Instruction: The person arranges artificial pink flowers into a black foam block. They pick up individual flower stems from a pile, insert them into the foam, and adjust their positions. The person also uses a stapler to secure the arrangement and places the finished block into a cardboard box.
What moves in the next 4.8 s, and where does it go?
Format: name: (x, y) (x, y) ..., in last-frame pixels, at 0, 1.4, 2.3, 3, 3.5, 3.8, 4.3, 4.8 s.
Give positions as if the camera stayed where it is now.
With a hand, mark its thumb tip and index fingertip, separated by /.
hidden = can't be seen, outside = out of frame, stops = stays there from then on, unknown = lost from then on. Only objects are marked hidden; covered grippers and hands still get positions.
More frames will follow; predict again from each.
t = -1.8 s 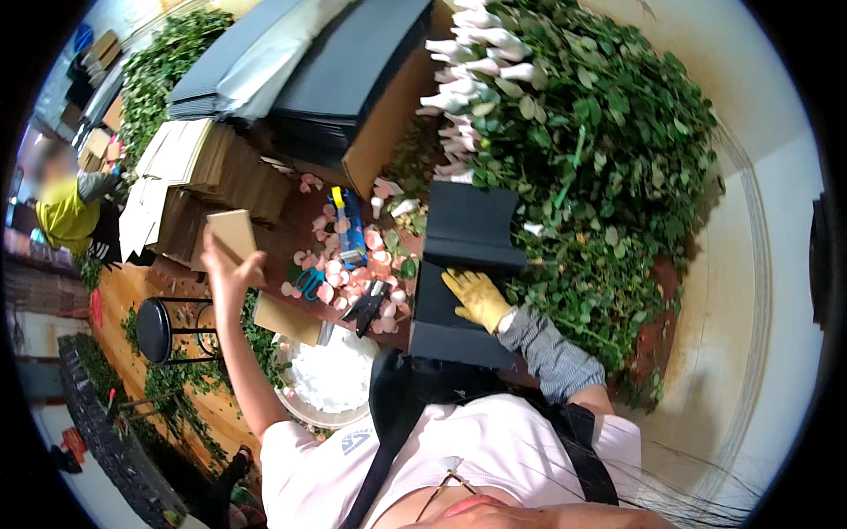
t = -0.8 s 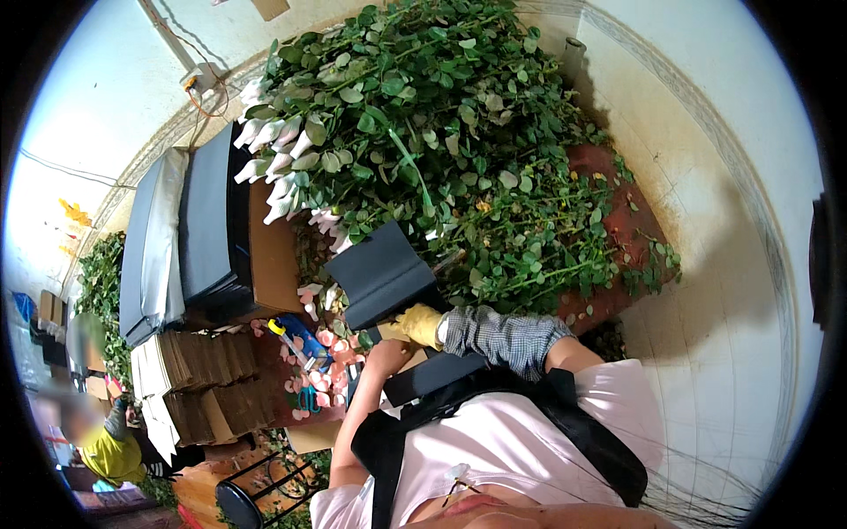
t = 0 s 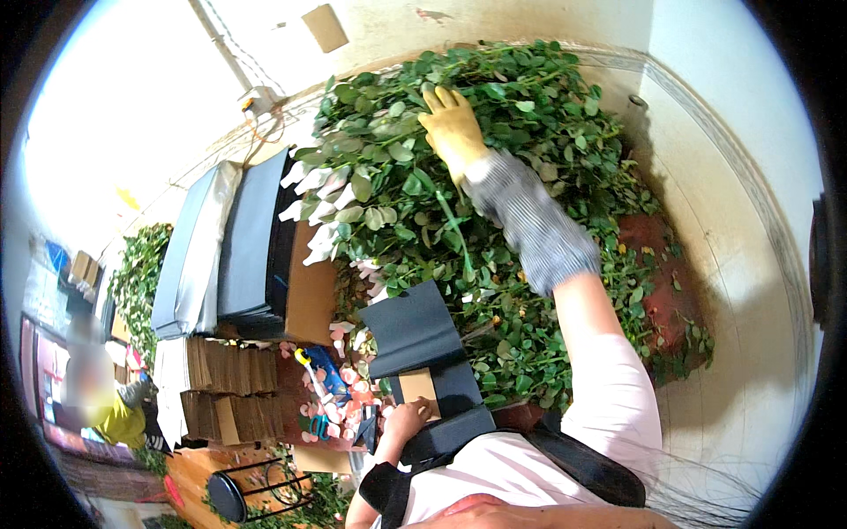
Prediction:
pink rose with leafy stem: (443, 103) (534, 304) (482, 400) (482, 400) (482, 400) hidden hidden hidden
pink rose with leafy stem: hidden hidden (492, 202) (492, 202) (463, 224) (484, 373) (496, 380) (489, 394)
left hand: (432, 409)/(427, 404) (421, 387)/(425, 387) (431, 419)/(431, 408) stops
right hand: (425, 132)/(422, 122) (556, 331)/(553, 317) (461, 315)/(460, 309) (558, 277)/(561, 270) (491, 218)/(461, 213) (500, 362)/(476, 364) (498, 382)/(491, 368) (425, 124)/(418, 109)

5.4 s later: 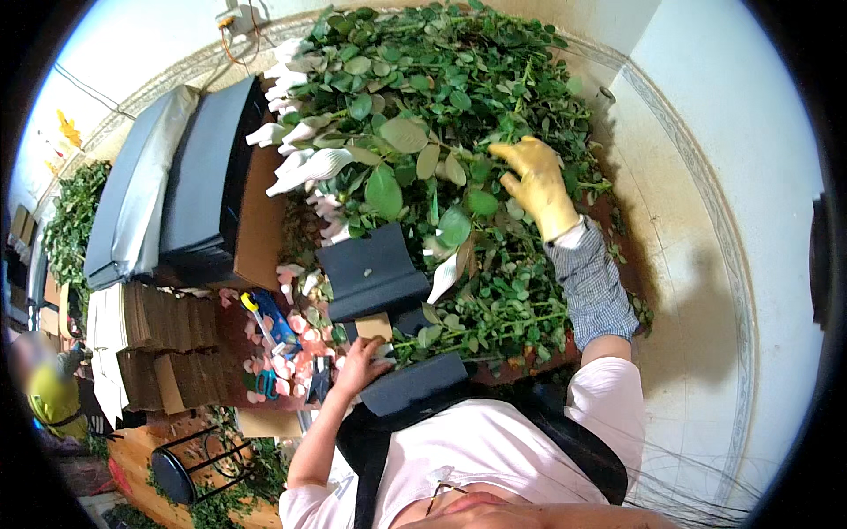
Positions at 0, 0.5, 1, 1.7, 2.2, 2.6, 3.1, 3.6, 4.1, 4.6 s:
pink rose with leafy stem: (463, 149) (451, 290) (472, 326) (470, 329) hidden hidden hidden hidden hidden hidden
pink rose with leafy stem: hidden hidden hidden (457, 169) (478, 260) (483, 250) (480, 253) (479, 245) (479, 256) (479, 256)
pink rose with leafy stem: hidden hidden hidden hidden hidden hidden hidden hidden (443, 52) (434, 85)
left hand: (388, 367)/(383, 339) (389, 364)/(381, 338) (387, 355)/(381, 342) (384, 358)/(377, 344) (383, 355)/(378, 331) (394, 344)/(391, 317) (381, 354)/(374, 328) stops
right hand: (510, 170)/(500, 147) (478, 281)/(466, 276) (486, 334)/(485, 327) (471, 156)/(457, 138) (515, 250)/(497, 229) (510, 231)/(511, 218) (487, 242)/(486, 233) (477, 231)/(473, 216) (429, 75)/(425, 68) (434, 86)/(420, 77)

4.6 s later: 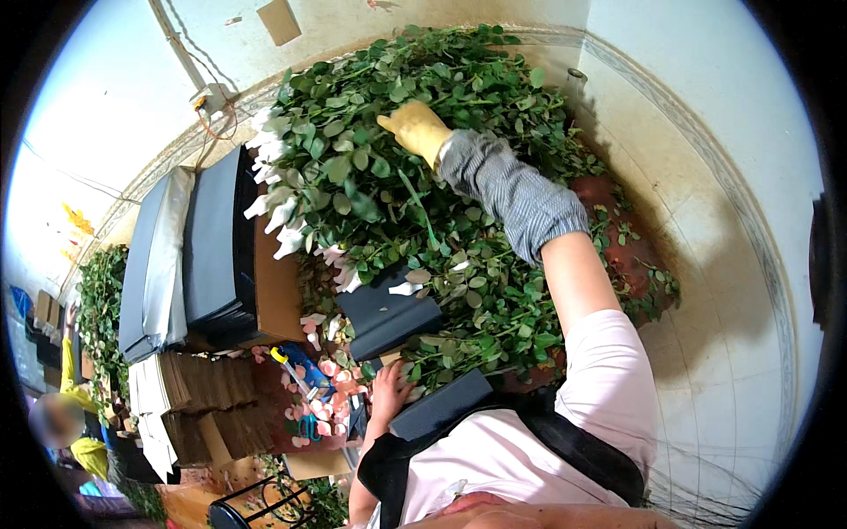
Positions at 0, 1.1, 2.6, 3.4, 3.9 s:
pink rose with leafy stem: (394, 124) (492, 330) (483, 340) stops
pink rose with leafy stem: hidden hidden (405, 23) (485, 248) (485, 248)
right hand: (400, 123)/(385, 117) (512, 324)/(506, 320) outside (469, 183)/(457, 160) (389, 130)/(386, 127)

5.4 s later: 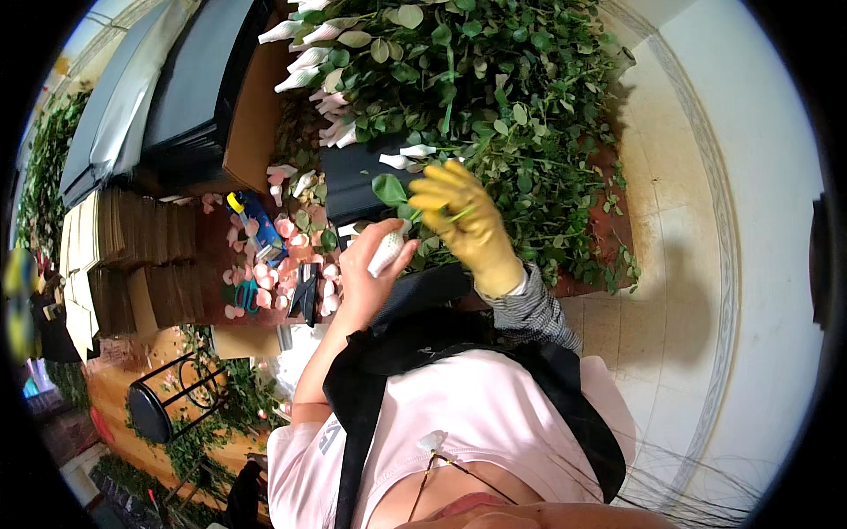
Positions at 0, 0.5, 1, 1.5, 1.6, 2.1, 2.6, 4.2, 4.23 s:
pink rose with leafy stem: (443, 205) (441, 180) (477, 211) (457, 230) (445, 216) stops
white foam net sleeves: hidden hidden hidden hidden hidden (365, 260) (313, 273) (355, 237) (354, 236)
left hand: (413, 245)/(399, 225) (366, 258)/(358, 239) (367, 255)/(354, 236) (369, 258)/(367, 236) (369, 259)/(366, 238) (347, 268)/(347, 277) (312, 274)/(319, 278) (366, 238)/(358, 237) (366, 238)/(358, 238)
right hand: (428, 217)/(421, 194) (549, 151)/(566, 116) (511, 200)/(498, 195) (466, 232)/(467, 212) (463, 233)/(468, 210) (392, 277)/(385, 265) (398, 276)/(400, 268) (398, 237)/(407, 229) (398, 240)/(407, 232)

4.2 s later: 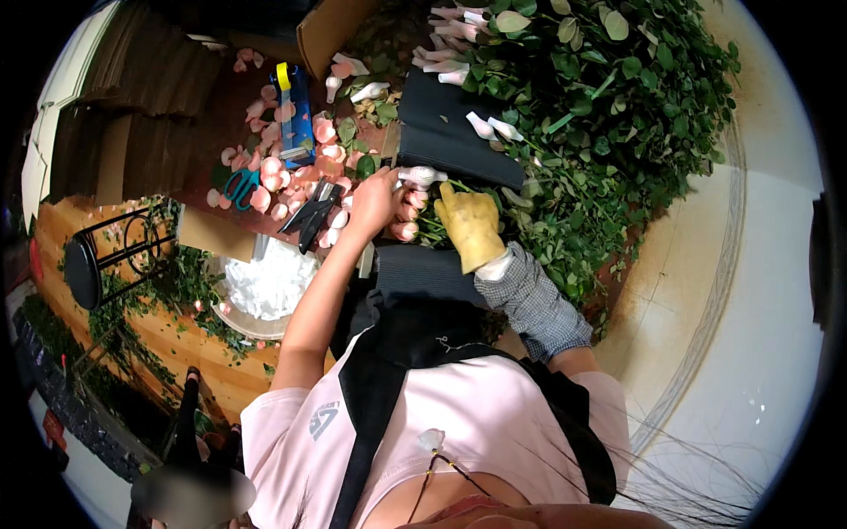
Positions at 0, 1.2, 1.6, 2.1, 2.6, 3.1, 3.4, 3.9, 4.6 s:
white foam net sleeves: (400, 179) (247, 276) hidden hidden hidden hidden hidden hidden hidden
left hand: (407, 185)/(397, 179) (255, 268)/(233, 260) (383, 213)/(380, 210) (395, 224)/(391, 204) (398, 235)/(401, 215) (392, 206)/(389, 198) (407, 195)/(393, 174) (402, 197)/(392, 180) (379, 166)/(377, 181)
right hand: (437, 203)/(450, 200) (448, 211)/(448, 197) (424, 226)/(426, 211) (407, 240)/(418, 228) (408, 210)/(416, 203) (423, 206)/(422, 190) (430, 203)/(430, 189) (417, 201)/(421, 180) (417, 202)/(421, 183)

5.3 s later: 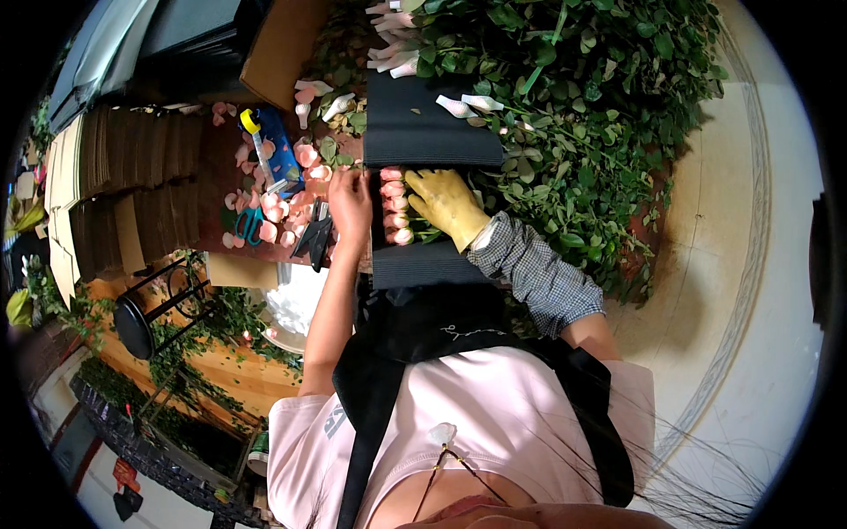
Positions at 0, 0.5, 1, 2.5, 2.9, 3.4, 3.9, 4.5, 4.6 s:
black corrugated wrapping sheet: (433, 167) (433, 167) (433, 157) (426, 195) (419, 204) (423, 186) (411, 183) stops
brown cardboard piece: hidden hidden hidden (281, 218) (386, 197) (399, 200) stops
left hand: (365, 174)/(359, 175) (404, 215)/(399, 208) (408, 212)/(400, 212) (289, 241)/(267, 197) (374, 193)/(359, 199) (432, 283)/(440, 246) (403, 227)/(389, 224) stops
right hand: (413, 200)/(412, 180) (414, 203)/(400, 171) (553, 140)/(553, 106) (423, 220)/(403, 186) (414, 191)/(417, 180) (406, 224)/(394, 175) (428, 204)/(404, 181) outside outside

